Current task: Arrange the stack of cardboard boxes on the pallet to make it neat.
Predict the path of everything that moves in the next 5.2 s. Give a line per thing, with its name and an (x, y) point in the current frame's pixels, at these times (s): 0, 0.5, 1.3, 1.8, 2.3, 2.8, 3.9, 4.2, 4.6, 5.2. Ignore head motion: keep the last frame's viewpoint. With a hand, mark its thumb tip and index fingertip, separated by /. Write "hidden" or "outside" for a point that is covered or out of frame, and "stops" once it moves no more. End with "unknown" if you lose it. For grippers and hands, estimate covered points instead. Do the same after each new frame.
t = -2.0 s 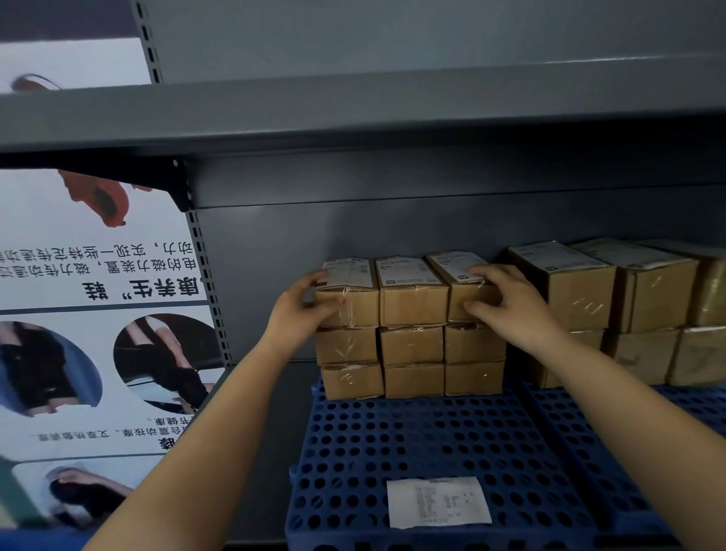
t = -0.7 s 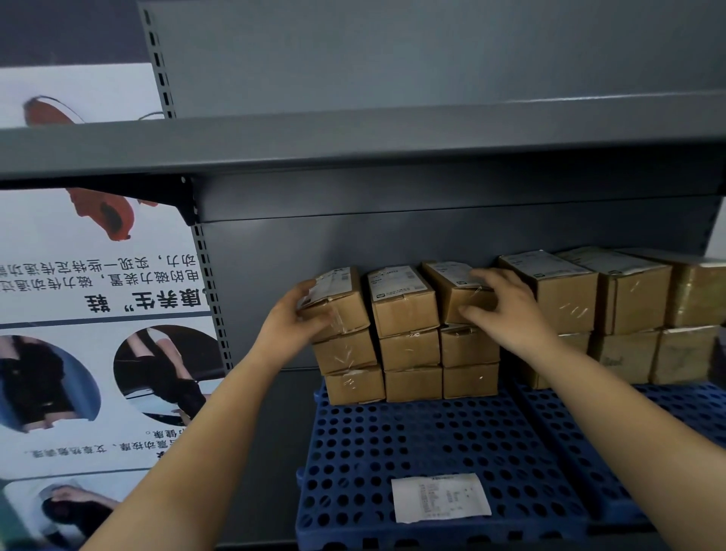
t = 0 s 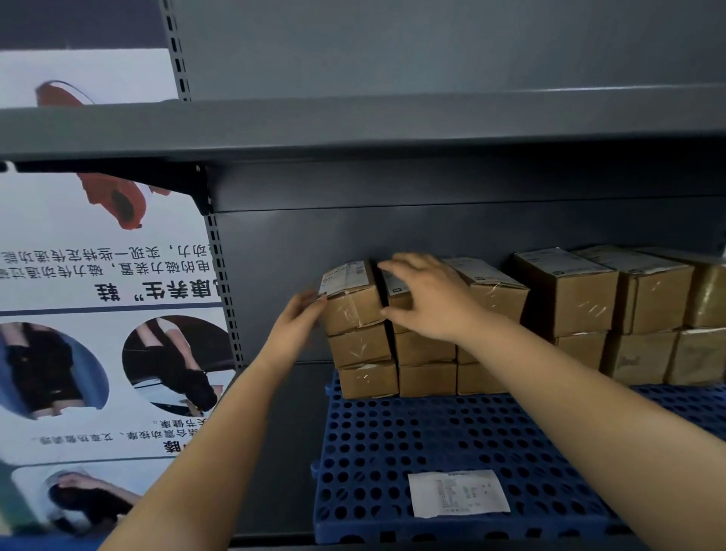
small cardboard box with white label: (402, 295) (414, 300) (418, 290) (417, 291) (418, 294) (428, 292) stops
left hand: (322, 295)/(321, 290) (320, 310)/(340, 329) (332, 316)/(341, 326) (332, 289)/(344, 300) (333, 286)/(347, 297) (327, 288)/(340, 301) (322, 286)/(341, 304) (329, 285)/(346, 307) (341, 279)/(354, 290) (334, 276)/(339, 274)
right hand: (377, 306)/(375, 252) (370, 314)/(363, 274) (371, 316)/(369, 273) (376, 309)/(376, 278) (398, 296)/(397, 263) (480, 282)/(486, 251) (502, 266)/(515, 263) (480, 272)/(498, 257) (497, 272)/(507, 269) (483, 275)/(495, 264)

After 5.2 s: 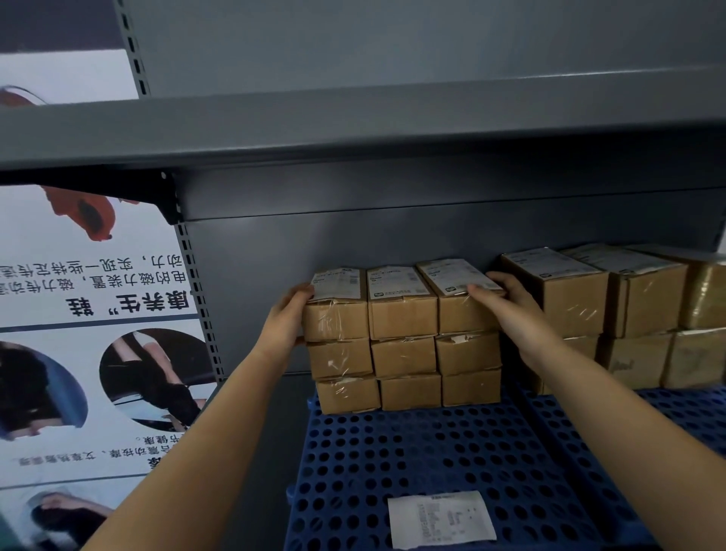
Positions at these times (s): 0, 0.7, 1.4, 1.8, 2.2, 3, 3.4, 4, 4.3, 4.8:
small cardboard box with white label: (336, 307) (329, 309) (317, 310) (315, 311) (319, 310) (320, 310) (345, 307) stops
left hand: (310, 285)/(317, 283) (307, 293)/(311, 293) (284, 294)/(295, 302) (278, 300)/(289, 306) (276, 307)/(290, 310) (287, 304)/(298, 309) (326, 288)/(325, 280) (336, 286)/(335, 277) (322, 286)/(321, 283) (310, 295)/(312, 292)
right hand: (466, 281)/(479, 268) (473, 280)/(492, 265) (483, 279)/(504, 270) (475, 281)/(504, 256) (380, 292)/(392, 233) (340, 378)/(349, 328) (379, 368)/(377, 354) (434, 315)/(445, 286) (443, 313)/(453, 283) (476, 290)/(480, 267)

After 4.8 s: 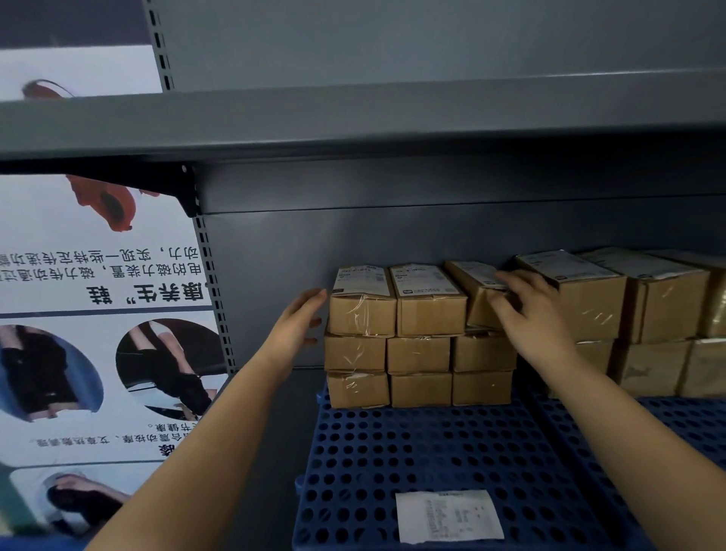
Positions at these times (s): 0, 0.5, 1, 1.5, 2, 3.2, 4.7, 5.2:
small cardboard box with white label: (362, 303) (359, 302) (361, 302) (357, 303) (356, 302) (379, 302) (354, 302) (354, 302)
small cardboard box with white label: (485, 298) (484, 298) (488, 297) (480, 297) (482, 297) (505, 298) (482, 294) (482, 296)
left hand: (323, 289)/(326, 287) (324, 291)/(336, 291) (328, 290)/(331, 287) (329, 296)/(332, 288) (326, 296)/(333, 290) (450, 316)/(434, 276) (332, 289)/(332, 284) (332, 292)/(331, 289)
right hand: (489, 290)/(494, 268) (479, 293)/(478, 271) (485, 291)/(486, 270) (469, 299)/(467, 276) (479, 295)/(479, 274) (527, 311)/(537, 270) (495, 280)/(495, 268) (498, 274)/(494, 267)

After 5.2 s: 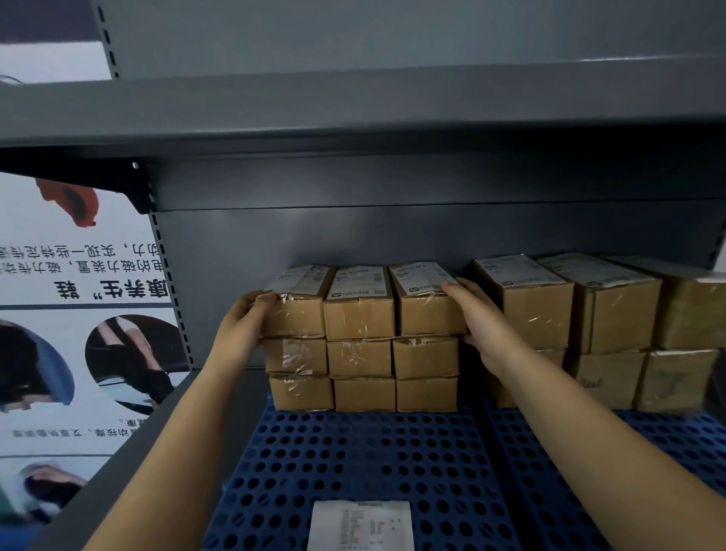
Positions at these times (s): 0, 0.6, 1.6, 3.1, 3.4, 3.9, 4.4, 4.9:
small cardboard box with white label: (296, 303) (297, 304) (284, 306) (265, 306) (267, 286) (385, 242) (430, 296) (431, 304)
small cardboard box with white label: (428, 301) (437, 292) (384, 245) (217, 291) (206, 279) (227, 273) (260, 311) (305, 306)
left hand: (271, 292)/(274, 289) (273, 294)/(277, 291) (258, 287)/(250, 277) (182, 278)/(216, 271) (169, 265)/(200, 257) (197, 258)/(220, 256) (250, 286)/(268, 302) (276, 272)/(302, 289)
right hand: (440, 278)/(444, 271) (462, 272)/(458, 276) (417, 242)/(407, 235) (266, 268)/(273, 269) (264, 257)/(283, 239) (412, 234)/(430, 215) (447, 280)/(453, 264) (451, 277)/(450, 274)

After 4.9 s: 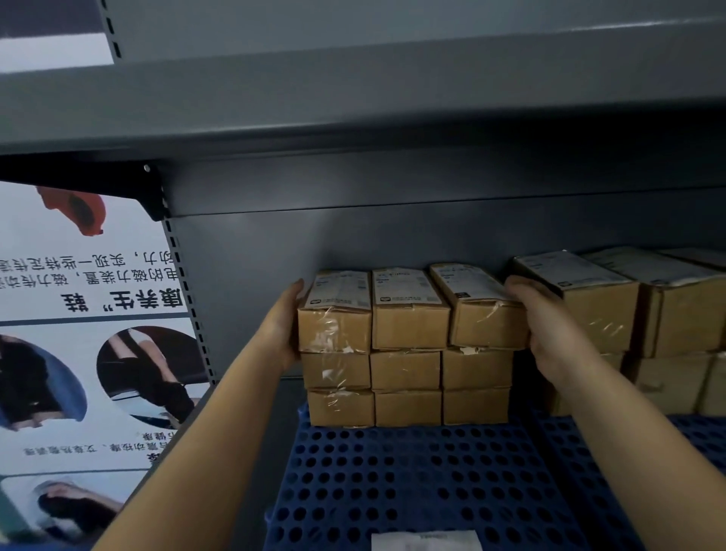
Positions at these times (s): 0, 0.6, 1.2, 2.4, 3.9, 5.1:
small cardboard box with white label: (337, 315) (326, 316) (312, 316) (338, 313) stops
left hand: (306, 279)/(334, 296) (298, 302)/(303, 295) (278, 310)/(274, 298) (324, 319)/(322, 300) (315, 304)/(317, 296) (316, 310)/(317, 300)
right hand: (500, 279)/(496, 275) (506, 292)/(504, 283) (505, 311)/(506, 294) (504, 322)/(504, 301) (507, 305)/(513, 292) (510, 309)/(508, 295)

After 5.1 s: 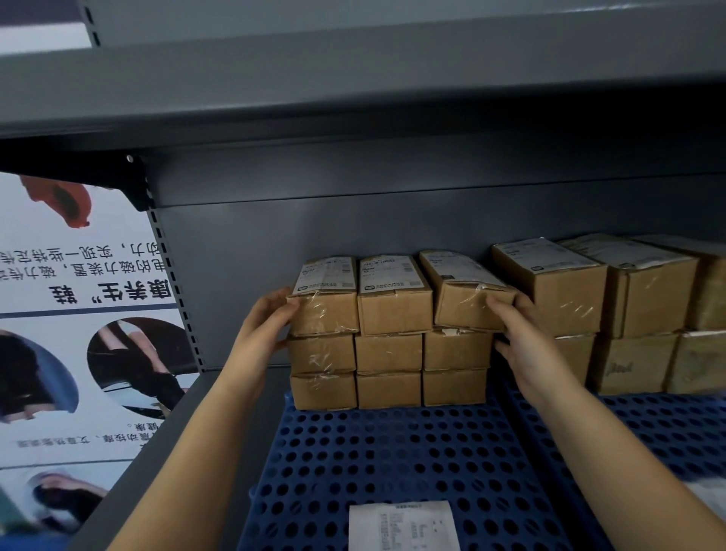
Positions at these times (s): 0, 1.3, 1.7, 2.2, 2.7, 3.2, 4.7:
small cardboard box with white label: (467, 293) (455, 291) stops
larger cardboard box with white label: (556, 287) (556, 287) (556, 287) (556, 287) (556, 291) (572, 288) (576, 289)
larger cardboard box with white label: (640, 286) (640, 286) (640, 286) (640, 286) (640, 286) (652, 287) (656, 287)
left hand: (297, 296)/(299, 287) (291, 301)/(279, 281) (359, 309)/(341, 267) (599, 345)/(559, 295) (563, 300)/(508, 291) (580, 300)/(537, 279) (587, 301)/(538, 272)
right hand: (485, 293)/(484, 280) (481, 300)/(498, 277) (515, 325)/(533, 277) (711, 340)/(716, 293) outside outside outside

